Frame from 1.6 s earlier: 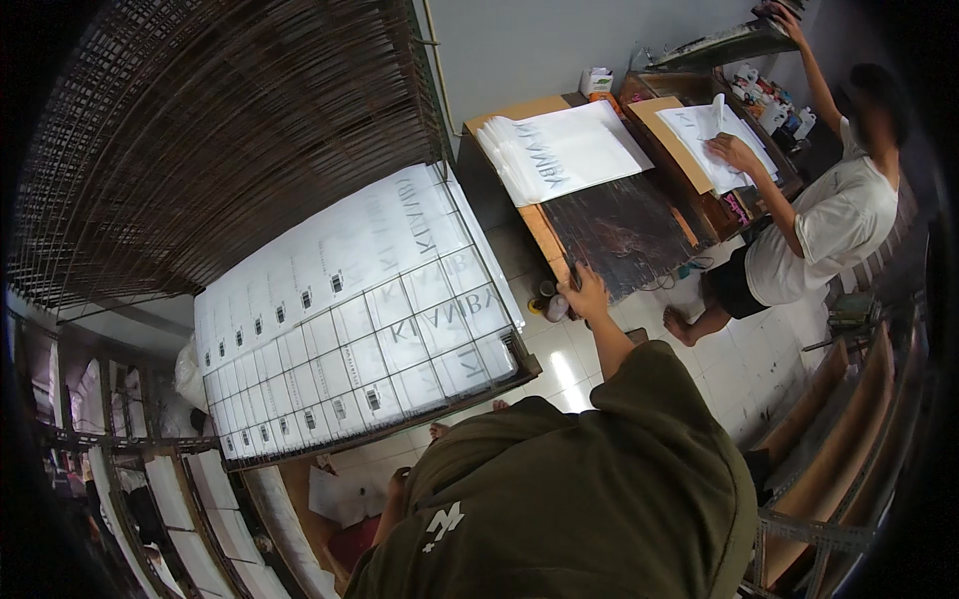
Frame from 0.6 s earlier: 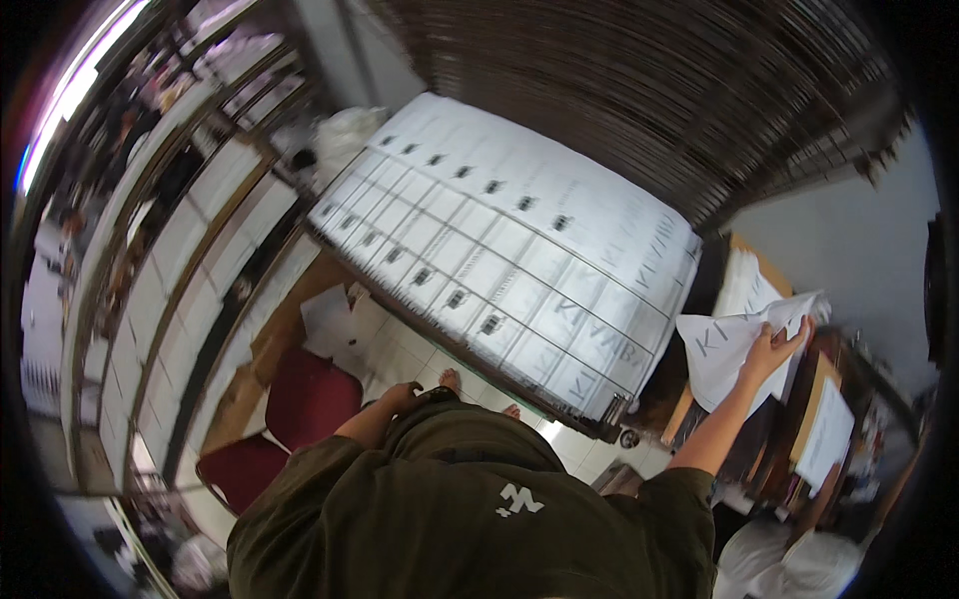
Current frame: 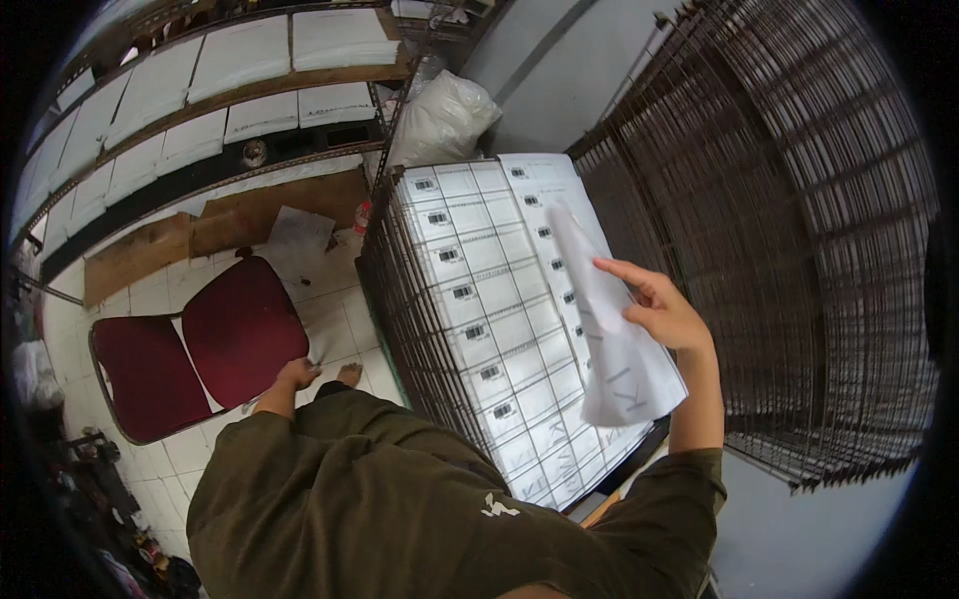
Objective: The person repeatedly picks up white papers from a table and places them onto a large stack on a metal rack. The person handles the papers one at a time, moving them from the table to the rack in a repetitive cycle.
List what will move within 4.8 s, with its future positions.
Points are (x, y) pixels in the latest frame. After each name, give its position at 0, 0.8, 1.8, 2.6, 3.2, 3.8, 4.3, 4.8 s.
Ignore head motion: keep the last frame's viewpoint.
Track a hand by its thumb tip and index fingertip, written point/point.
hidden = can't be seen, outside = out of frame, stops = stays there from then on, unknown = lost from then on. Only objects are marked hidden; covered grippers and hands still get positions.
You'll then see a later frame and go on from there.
white printed sheet: (614, 332) (472, 191) (462, 226) stops
white printed sheet: hidden hidden hidden hidden (701, 598) (701, 598) (673, 570) (670, 560)
left hand: (321, 372)/(310, 366) (286, 341)/(275, 335) (283, 339)/(272, 331) (298, 341)/(288, 334) (393, 370)/(391, 359) (402, 386)/(399, 374) (387, 391)/(379, 375) (370, 378)/(363, 365)
right hand: (634, 313)/(601, 261) (499, 254)/(526, 242) (496, 291)/(520, 278) (544, 353)/(571, 347) (563, 534)/(568, 539) (593, 548)/(582, 553) (580, 510)/(583, 521) (584, 554)/(585, 556)

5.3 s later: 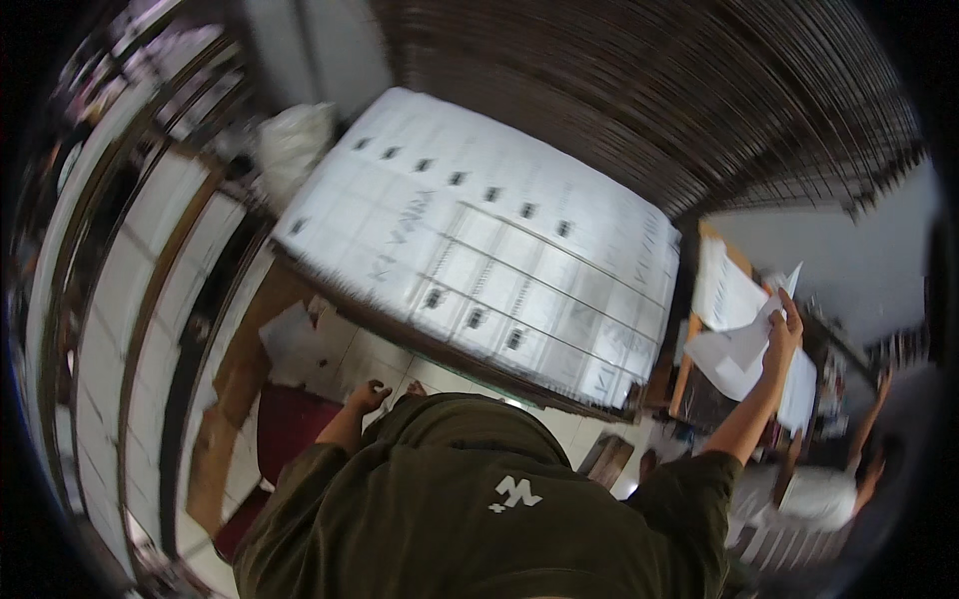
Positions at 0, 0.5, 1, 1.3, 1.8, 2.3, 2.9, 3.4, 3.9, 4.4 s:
white printed sheet: (742, 344) (374, 202) (355, 178) (382, 242) (393, 243) (401, 242) stops
white printed sheet: hidden hidden hidden hidden hidden hidden (802, 382) (724, 387) (726, 399) (738, 398)
left hand: (389, 390)/(379, 384) (354, 407)/(346, 407) (355, 409)/(349, 409) (343, 413)/(335, 412) (338, 410)/(323, 406) (340, 413)/(328, 405) (391, 380)/(385, 371) (405, 390)/(400, 377) (405, 409)/(396, 398) (412, 401)/(400, 394)
right hand: (772, 318)/(778, 290) (498, 186)/(457, 138) (490, 175)/(491, 132) (479, 270)/(488, 239) (469, 279)/(481, 247) (483, 282)/(499, 255) (671, 386)/(679, 390) (698, 397)/(686, 391) (731, 422)/(732, 413) (765, 367)/(777, 352)

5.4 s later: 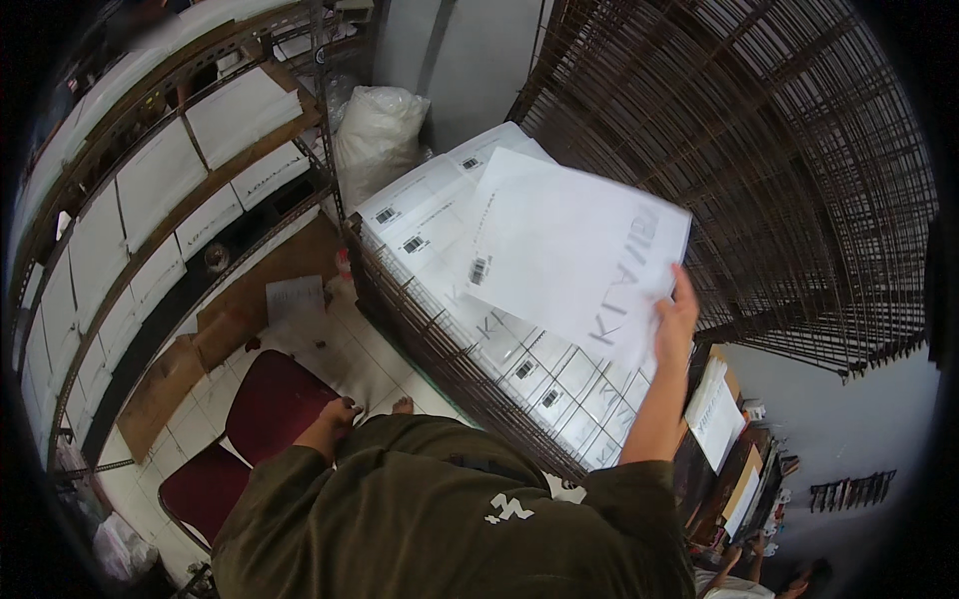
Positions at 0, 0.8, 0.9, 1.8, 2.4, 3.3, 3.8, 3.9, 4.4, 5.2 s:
white printed sheet: (577, 255) (509, 305) (509, 306) (508, 307) (474, 254) stops
white printed sheet: hidden hidden hidden hidden hidden (677, 493) (696, 506) (693, 503) (682, 376) (548, 332)
left hand: (361, 410)/(352, 404) (351, 403)/(341, 399) (351, 403)/(340, 398) (349, 399)/(338, 393) (345, 397)/(339, 389) (421, 417)/(410, 402) (426, 406)/(412, 394) (424, 404)/(409, 393) (372, 400)/(359, 390) (364, 395)/(352, 387)
right hand: (658, 304)/(674, 264) (554, 362)/(572, 337) (555, 362)/(572, 336) (553, 354)/(572, 329) (601, 390)/(620, 383) (650, 485)/(643, 484) (706, 524)/(716, 532) (720, 504)/(731, 497) (688, 374)/(690, 333) (600, 375)/(617, 350)

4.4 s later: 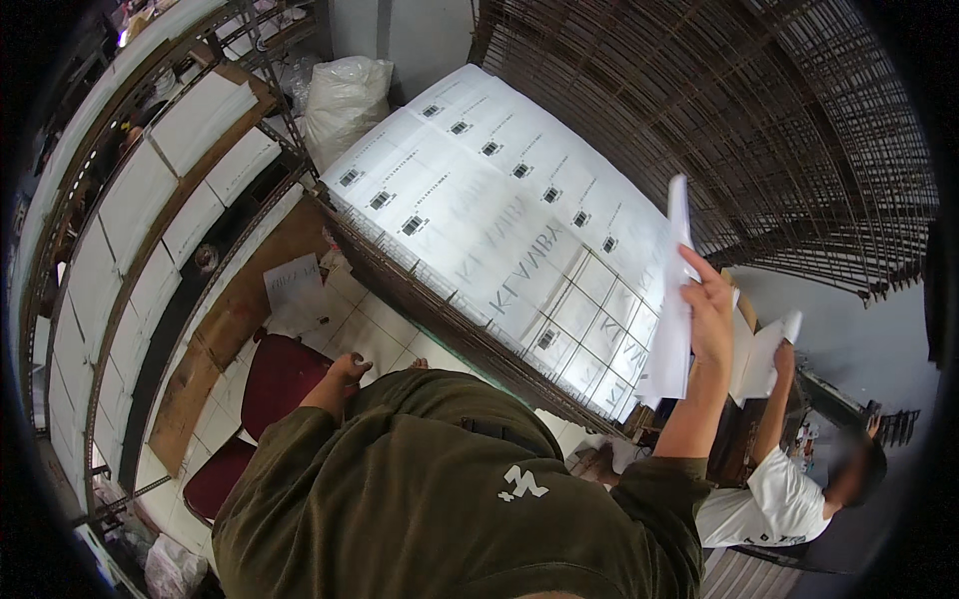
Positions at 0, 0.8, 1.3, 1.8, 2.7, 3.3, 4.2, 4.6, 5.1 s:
white printed sheet: (673, 299) (532, 269) (524, 276) (523, 274) stops
left hand: (371, 365)/(359, 358) (362, 362)/(351, 356) (359, 361)/(347, 355) (360, 359)/(347, 353) (359, 365)/(349, 358) (405, 347)/(404, 336) (462, 388)/(456, 380) (446, 391)/(441, 382) (467, 393)/(463, 383)
right hand: (685, 299)/(683, 252) (598, 311)/(614, 282) (581, 322)/(592, 296) (585, 316)/(596, 289) (581, 332)/(598, 321) (637, 425)/(651, 426) (621, 411)/(638, 399) stops

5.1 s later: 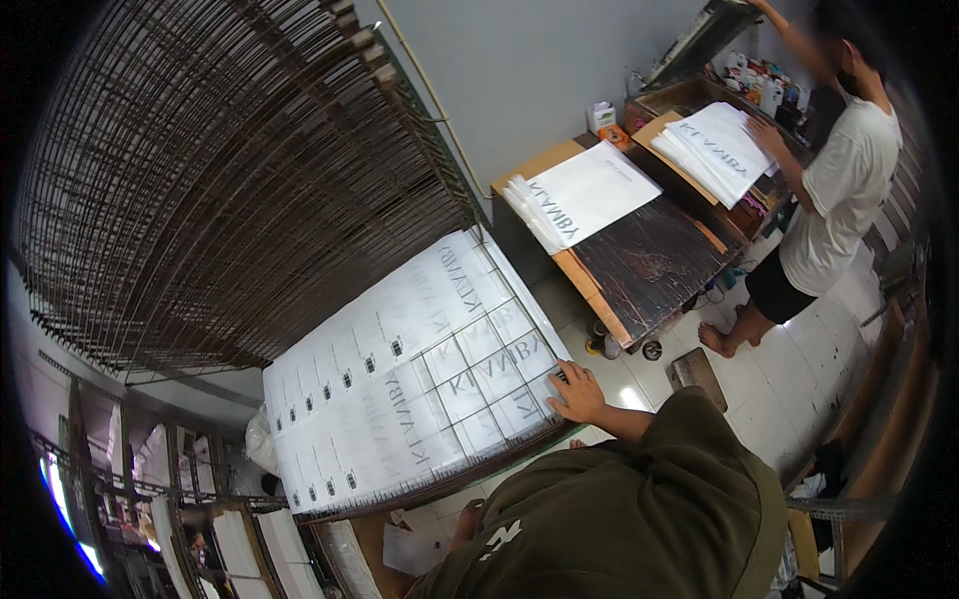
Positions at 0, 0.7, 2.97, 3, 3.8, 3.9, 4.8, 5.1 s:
white printed sheet: hidden hidden hidden hidden hidden (658, 184) (643, 265) (646, 272)
left hand: (488, 507)/(485, 503) (492, 518)/(485, 516) (499, 482)/(528, 474) (498, 484)/(526, 476) (509, 500)/(505, 504) (503, 527)/(495, 530) (483, 517)/(475, 512) (483, 503)/(477, 499)
right hand: (554, 400)/(554, 376) (555, 399)/(553, 373) (538, 360)/(541, 326) (537, 362)/(540, 328) (569, 351)/(570, 321) (575, 353)/(581, 325) (644, 299)/(637, 315) (668, 292)/(668, 294)

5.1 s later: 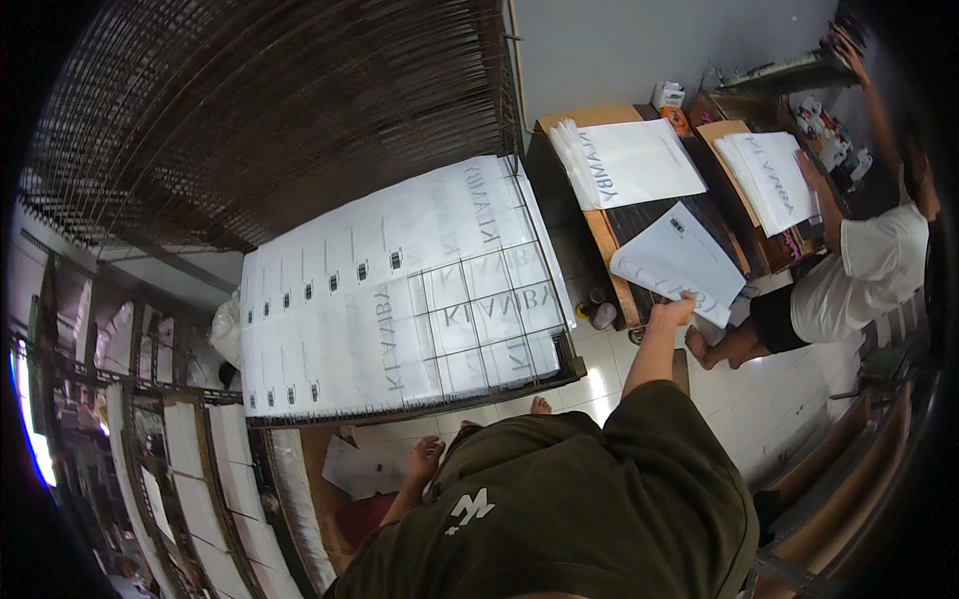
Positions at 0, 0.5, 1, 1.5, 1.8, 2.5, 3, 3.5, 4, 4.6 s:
white printed sheet: (677, 264) (620, 288) (298, 372) (346, 351) (404, 345) stops
white printed sheet: hidden hidden hidden hidden hidden hidden (642, 217) (642, 217) (646, 231) (572, 266)
left hand: (444, 445)/(437, 439) (429, 464)/(422, 463) (410, 479)/(407, 480) (405, 481)/(404, 482) (390, 483)/(388, 483) (387, 482)/(386, 481) (397, 484)/(395, 480) (401, 463)/(398, 462) (415, 454)/(411, 453) (423, 450)/(419, 451)
right hand: (687, 290)/(684, 292) (644, 219)/(641, 174) (308, 331)/(276, 282) (426, 302)/(410, 256) (472, 319)/(465, 287) (467, 323)/(457, 289) (497, 328)/(498, 303) (651, 282)/(651, 290) (659, 278)/(656, 279) (659, 196)/(660, 166)

